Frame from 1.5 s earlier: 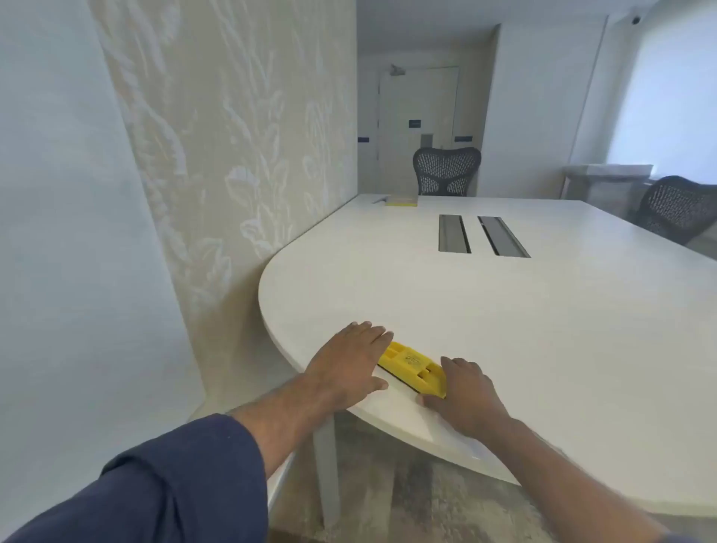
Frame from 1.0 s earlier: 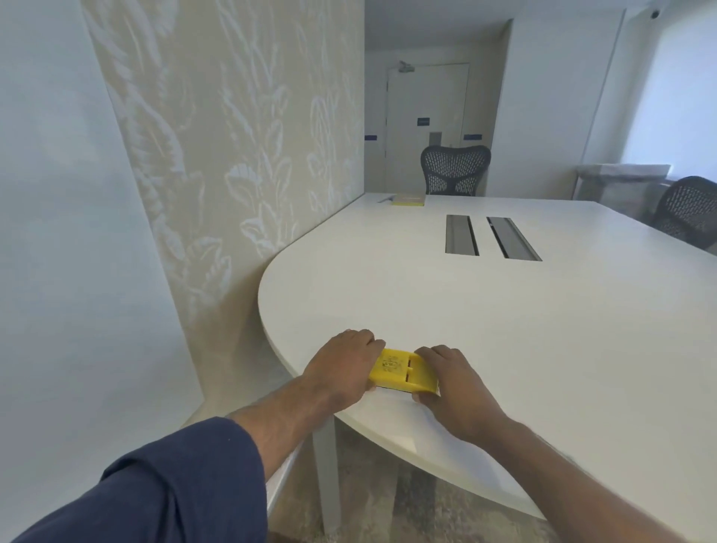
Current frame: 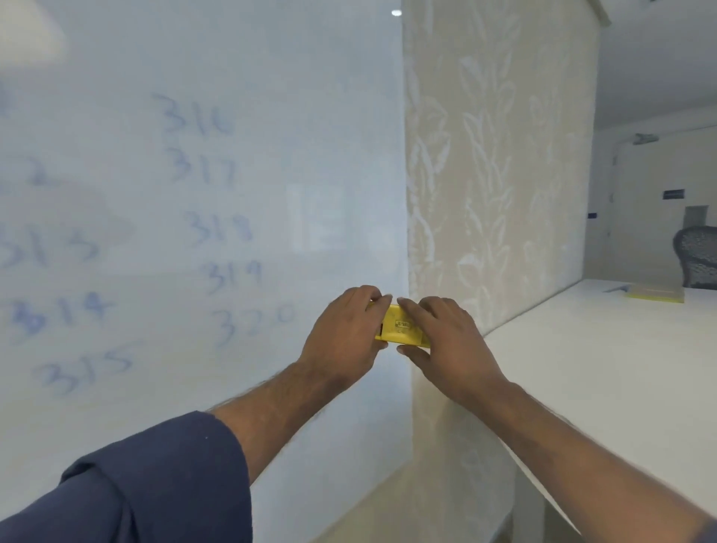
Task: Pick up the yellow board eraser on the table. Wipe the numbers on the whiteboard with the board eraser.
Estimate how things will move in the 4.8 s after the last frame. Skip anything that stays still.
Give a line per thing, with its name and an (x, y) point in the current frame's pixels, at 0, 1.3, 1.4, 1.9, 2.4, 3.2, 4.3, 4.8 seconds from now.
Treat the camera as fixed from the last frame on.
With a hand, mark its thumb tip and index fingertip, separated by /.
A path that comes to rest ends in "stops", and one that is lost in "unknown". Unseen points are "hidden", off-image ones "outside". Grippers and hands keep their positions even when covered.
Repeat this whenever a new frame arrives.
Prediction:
yellow board eraser: (401, 326) outside outside hidden hidden hidden outside outside
right hand: (395, 346)/(396, 300) outside outside unknown

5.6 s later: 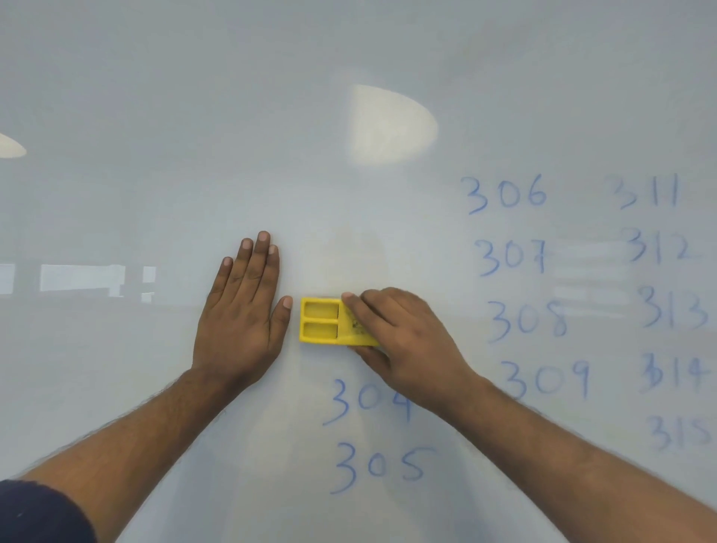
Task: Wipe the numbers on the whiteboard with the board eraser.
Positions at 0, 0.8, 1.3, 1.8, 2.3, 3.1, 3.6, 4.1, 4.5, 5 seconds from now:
yellow board eraser: (354, 322) (388, 353) (372, 386) (359, 403) (354, 406) (396, 466) (356, 489) (362, 443) (412, 458) (418, 498)
left hand: (281, 294)/(266, 246) (281, 310)/(264, 261) (284, 321)/(269, 270) (288, 331)/(274, 283) (285, 347)/(270, 299) (283, 364)/(270, 316) (282, 373)/(271, 325) stops
right hand: (357, 336)/(358, 293) (390, 357)/(389, 315) (379, 392)/(370, 352) (375, 406)/(362, 370) (365, 413)/(357, 374) (405, 471)/(391, 434) (373, 494)/(353, 467) (370, 453)/(356, 417) (421, 459)/(404, 428) (428, 486)/(403, 469)

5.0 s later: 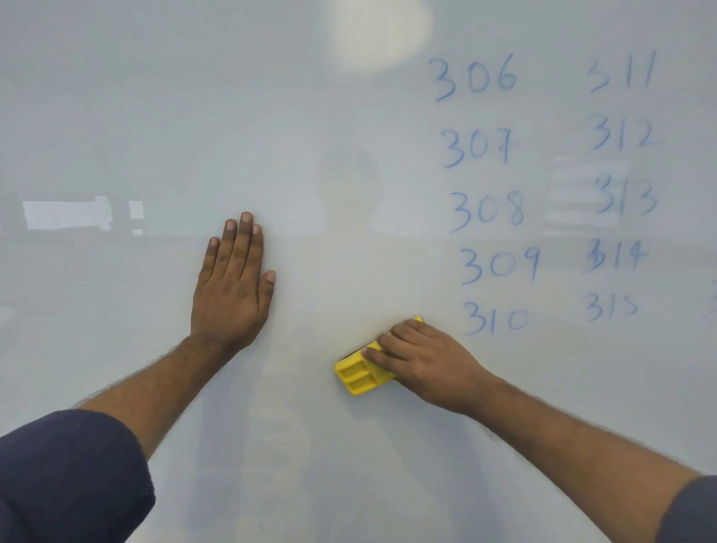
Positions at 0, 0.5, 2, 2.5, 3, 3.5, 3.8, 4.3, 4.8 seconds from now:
yellow board eraser: (383, 359) (447, 213) (504, 87) (483, 114) (466, 93) (490, 96) (487, 170) (487, 178) (490, 170)
left hand: (264, 268)/(248, 225) (296, 231)/(281, 182) (399, 106)/(384, 51) (394, 129)/(378, 76) (390, 141)/(376, 89) (390, 153)/(375, 102) (391, 161)/(376, 110) (393, 174)/(375, 125) (396, 189)/(377, 141)
right hand: (392, 351)/(370, 339) (438, 235)/(446, 186) (505, 102)/(506, 49) (484, 133)/(481, 83) (466, 125)/(468, 71) (483, 122)/(491, 67) (492, 184)/(490, 137) (487, 193)/(486, 148) (487, 193)/(490, 147)

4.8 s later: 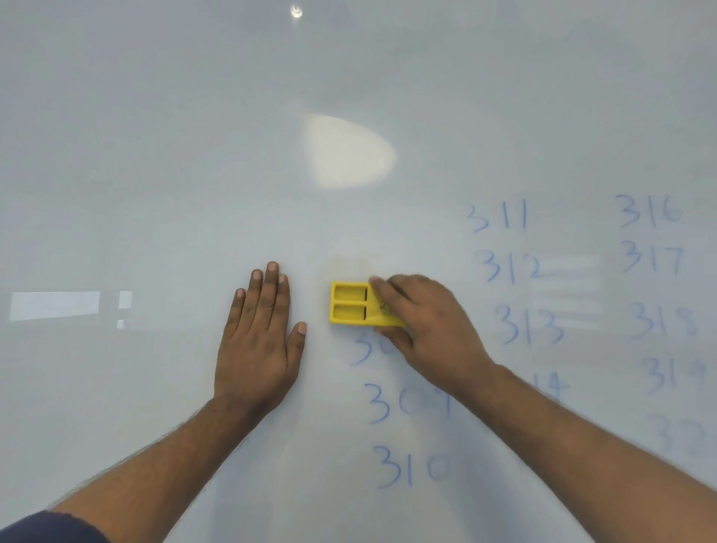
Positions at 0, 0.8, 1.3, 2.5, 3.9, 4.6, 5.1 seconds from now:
yellow board eraser: (382, 305) (381, 377) (383, 370) (402, 410) (405, 487) (423, 477) (536, 450)
left hand: (294, 321)/(275, 275) (298, 345)/(282, 299) (303, 356)/(287, 310) (315, 393)/(298, 345) (314, 410)/(298, 362) (313, 411)/(297, 364) (350, 385)/(334, 337)
right hand: (380, 327)/(380, 283) (390, 388)/(379, 346) (382, 383)/(380, 341) (401, 422)/(398, 383) (415, 495)/(397, 463) (436, 484)/(417, 455) (538, 466)/(512, 424)

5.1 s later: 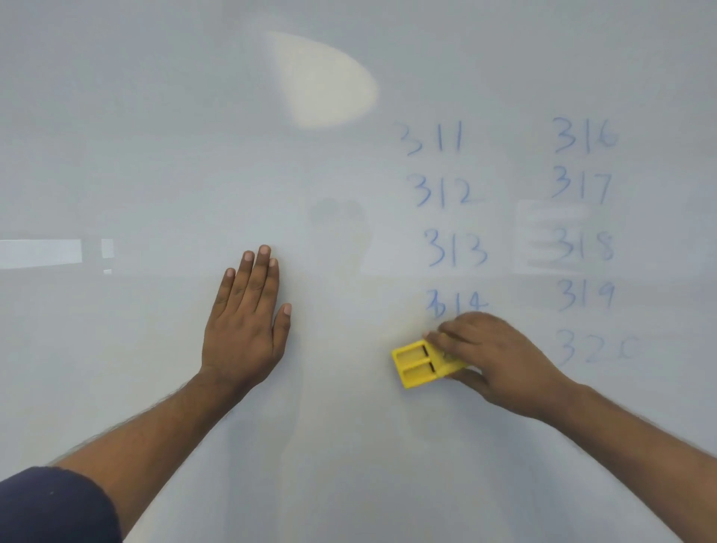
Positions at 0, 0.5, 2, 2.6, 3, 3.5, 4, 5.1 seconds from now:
yellow board eraser: (444, 355) (478, 222) (470, 170) (474, 206) (453, 214) (464, 197) (481, 221) (492, 296)
left hand: (281, 301)/(266, 258) (351, 211)/(334, 163) (371, 197)/(358, 150) (371, 209)/(360, 164) (373, 216)/(359, 172) (375, 240)/(359, 196) (374, 252)/(359, 209) (377, 282)/(361, 239)
right hand: (443, 367)/(427, 334) (476, 235)/(472, 190) (470, 183)/(464, 143) (473, 218)/(467, 177) (453, 226)/(449, 186) (458, 221)/(460, 178) (478, 234)/(482, 194) (490, 301)/(487, 269)

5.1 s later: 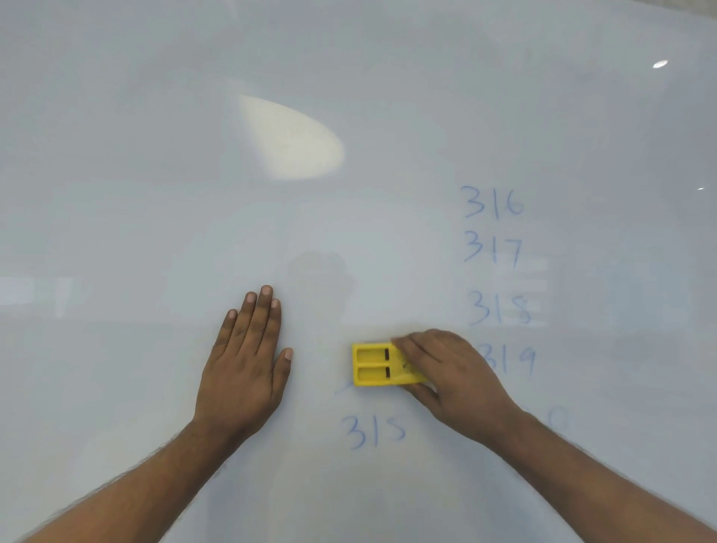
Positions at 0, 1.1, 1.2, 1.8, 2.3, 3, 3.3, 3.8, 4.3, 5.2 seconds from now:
yellow board eraser: (403, 363) (379, 437) (393, 443) (393, 462) (446, 356) (538, 239) (539, 205) (518, 224) (510, 233) (500, 240)
left hand: (282, 344)/(268, 298) (285, 382)/(270, 335) (284, 385)/(269, 338) (285, 389)/(269, 343) (292, 375)/(277, 327) (400, 243)/(385, 196) (426, 232)/(409, 189) (420, 242)/(404, 200) (419, 252)/(404, 209) (416, 292)/(401, 249)
right hand: (401, 368)/(400, 333) (383, 450)/(373, 415) (402, 451)/(391, 416) (402, 470)/(387, 441) (442, 371)/(442, 330) (534, 251)/(543, 210) (531, 217)/(547, 179) (518, 232)/(519, 193) (512, 246)/(508, 206) (499, 263)/(500, 224)

